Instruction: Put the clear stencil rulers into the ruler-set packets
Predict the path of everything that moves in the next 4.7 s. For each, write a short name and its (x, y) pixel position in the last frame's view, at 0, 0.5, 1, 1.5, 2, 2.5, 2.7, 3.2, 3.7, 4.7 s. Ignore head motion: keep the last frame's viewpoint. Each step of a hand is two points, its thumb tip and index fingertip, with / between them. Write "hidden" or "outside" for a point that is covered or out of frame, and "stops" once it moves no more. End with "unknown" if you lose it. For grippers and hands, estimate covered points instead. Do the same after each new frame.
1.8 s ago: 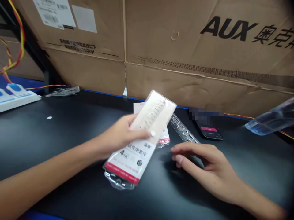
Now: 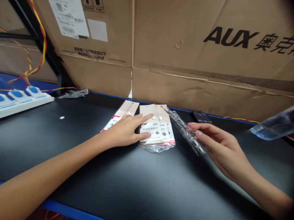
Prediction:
ruler-set packet with brown stripe: (151, 127) (145, 127) (150, 130) (146, 163) (155, 170) (162, 153) (168, 150) (160, 145) (147, 132) (150, 144)
clear stencil ruler: (185, 131) (185, 151) (181, 141) (176, 148) (179, 170) (174, 178) (179, 173) (212, 169) (183, 165) (172, 173)
left hand: (149, 134)/(152, 115) (150, 132)/(142, 118) (154, 135)/(150, 125) (156, 143)/(145, 143) (175, 165)/(180, 165) (173, 163)/(170, 142) (173, 166)/(167, 131) (163, 144)/(159, 137) (154, 128)/(146, 124) (162, 141)/(152, 133)
right hand: (193, 133)/(189, 129) (182, 150)/(179, 146) (182, 145)/(176, 141) (176, 150)/(170, 146) (176, 152)/(179, 161) (184, 159)/(182, 160) (187, 157)/(187, 161) (192, 144)/(200, 148) (183, 176)/(202, 182) outside/(173, 149)

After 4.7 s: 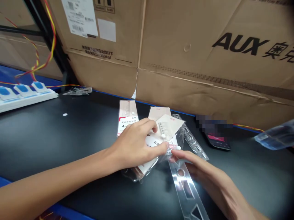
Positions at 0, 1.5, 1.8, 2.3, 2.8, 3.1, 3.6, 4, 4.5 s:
ruler-set packet with brown stripe: (154, 147) (158, 166) (158, 167) (159, 167) (157, 164) (158, 163) (162, 141) (160, 155) (163, 168)
clear stencil ruler: (183, 180) (168, 177) (171, 177) (166, 181) (163, 154) (161, 141) (159, 123) (156, 131) (160, 143)
left hand: (167, 144)/(157, 136) (178, 156)/(164, 148) (178, 156)/(165, 149) (179, 156)/(166, 147) (176, 155)/(163, 144) (177, 158)/(164, 141) (174, 152)/(159, 121) (177, 156)/(171, 134) (181, 163)/(178, 153)
right hand: outside/(180, 154) (174, 207)/(174, 176) (173, 213)/(174, 169) (166, 215)/(170, 192) (164, 198)/(158, 184) (169, 189)/(160, 182) (193, 166)/(193, 154) (201, 165)/(205, 165) (179, 167)/(181, 167)

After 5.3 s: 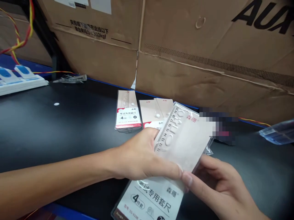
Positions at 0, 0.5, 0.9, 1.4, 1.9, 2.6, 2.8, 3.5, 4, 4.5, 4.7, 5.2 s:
ruler-set packet with brown stripe: (168, 165) (136, 112) (122, 112) stops
ruler-set packet with red stripe: (150, 113) (150, 113) (150, 113) (158, 128) (156, 137) (168, 140) (168, 139) (164, 143) (165, 136) (158, 130) (153, 124) (156, 124)
clear stencil ruler: (168, 134) (131, 97) (122, 100) hidden hidden hidden hidden hidden hidden hidden hidden hidden
clear stencil ruler: (193, 132) (193, 132) (191, 127) (196, 134) (193, 136) (192, 135) (191, 135) (193, 140) (198, 145) (201, 162) (198, 174) (193, 177)
left hand: (190, 181)/(189, 166) (150, 112)/(147, 98) (131, 106)/(123, 96) (150, 125)/(149, 115) (153, 153)/(161, 140) (164, 171)/(186, 164) (169, 172)/(181, 166) (168, 153)/(168, 137) (163, 144)/(159, 127) (160, 138)/(156, 133) (156, 134)/(151, 133) (157, 137)/(152, 136)
right hand: (180, 179)/(175, 174) (194, 147)/(193, 138) (194, 140)/(190, 134) (195, 138)/(198, 128) (194, 147)/(191, 128) (185, 145)/(184, 133) (183, 146)/(183, 135) (180, 153)/(175, 139) (181, 155)/(175, 142) (191, 149)/(183, 148) (193, 159)/(189, 168) (189, 156)/(184, 163)

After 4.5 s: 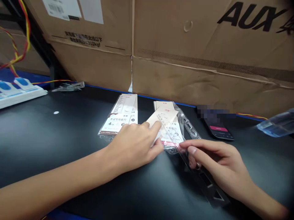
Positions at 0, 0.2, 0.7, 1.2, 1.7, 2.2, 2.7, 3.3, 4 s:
ruler-set packet with red stripe: (154, 131) (150, 125) (152, 125) (155, 132) (158, 137) (161, 137) (163, 140) (159, 129) (157, 138)
clear stencil ruler: (195, 159) (194, 170) (189, 173) (174, 156) (179, 157) (182, 163) (172, 148) (166, 135) (161, 123)
left hand: (159, 138)/(154, 134) (154, 135)/(150, 135) (156, 137)/(150, 137) (158, 140)/(152, 139) (162, 144)/(155, 142) (165, 148)/(156, 145) (165, 145)/(158, 146) (155, 124)/(160, 128) (159, 143)/(159, 125)
right hand: (188, 147)/(181, 147) (190, 157)/(188, 166) (187, 154)/(182, 161) (182, 149)/(175, 141) (184, 151)/(178, 139) (183, 154)/(177, 143) (183, 153)/(183, 150) (185, 163)/(180, 146) (181, 151)/(175, 135)

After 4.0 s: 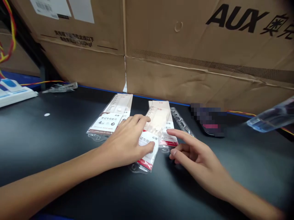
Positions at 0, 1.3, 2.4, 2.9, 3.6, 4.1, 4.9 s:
ruler-set packet with red stripe: (149, 137) (149, 157) (153, 146) (113, 115) (127, 119) (127, 114) (124, 113)
ruler-set packet with red stripe: (166, 124) (166, 124) (166, 124) (166, 124) (166, 124) (166, 124) (151, 136)
clear stencil ruler: (154, 122) (150, 135) (155, 121) (115, 106) hidden hidden hidden
clear stencil ruler: (182, 123) (182, 123) (182, 123) (187, 132) (186, 130) (195, 132) (185, 133)
left hand: (152, 142)/(153, 124) (171, 154)/(165, 125) (157, 132)/(154, 123) (120, 106)/(112, 104) (139, 124)/(129, 112) (135, 118)/(128, 107) (160, 144)/(150, 142)
right hand: (173, 149)/(168, 134) (170, 159)/(167, 155) (176, 155)/(174, 161) (191, 136)/(190, 133) (186, 136)/(185, 130) (199, 132)/(194, 127) (185, 132)/(177, 128)

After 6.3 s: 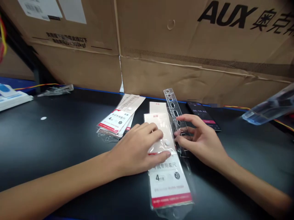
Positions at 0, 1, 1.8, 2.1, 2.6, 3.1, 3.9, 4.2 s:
ruler-set packet with red stripe: (164, 160) (183, 161) (167, 144) (162, 145) (163, 145) (151, 139) (142, 130) (140, 129)
clear stencil ruler: (176, 122) (192, 111) (198, 109) (196, 113) (198, 110) (189, 145) (183, 161) (183, 163)
left hand: (170, 155)/(162, 143) (195, 181)/(170, 118) (172, 148)/(161, 114) (171, 147)/(160, 116) (167, 145)/(163, 117) (162, 143)/(154, 115) (150, 122)/(145, 111) (149, 121)/(144, 111)
right hand: (177, 137)/(178, 121) (192, 133)/(195, 118) (196, 125)/(198, 113) (195, 129)/(197, 113) (195, 129)/(199, 113) (195, 149)/(197, 145) (180, 155)/(184, 157) (178, 157)/(184, 158)

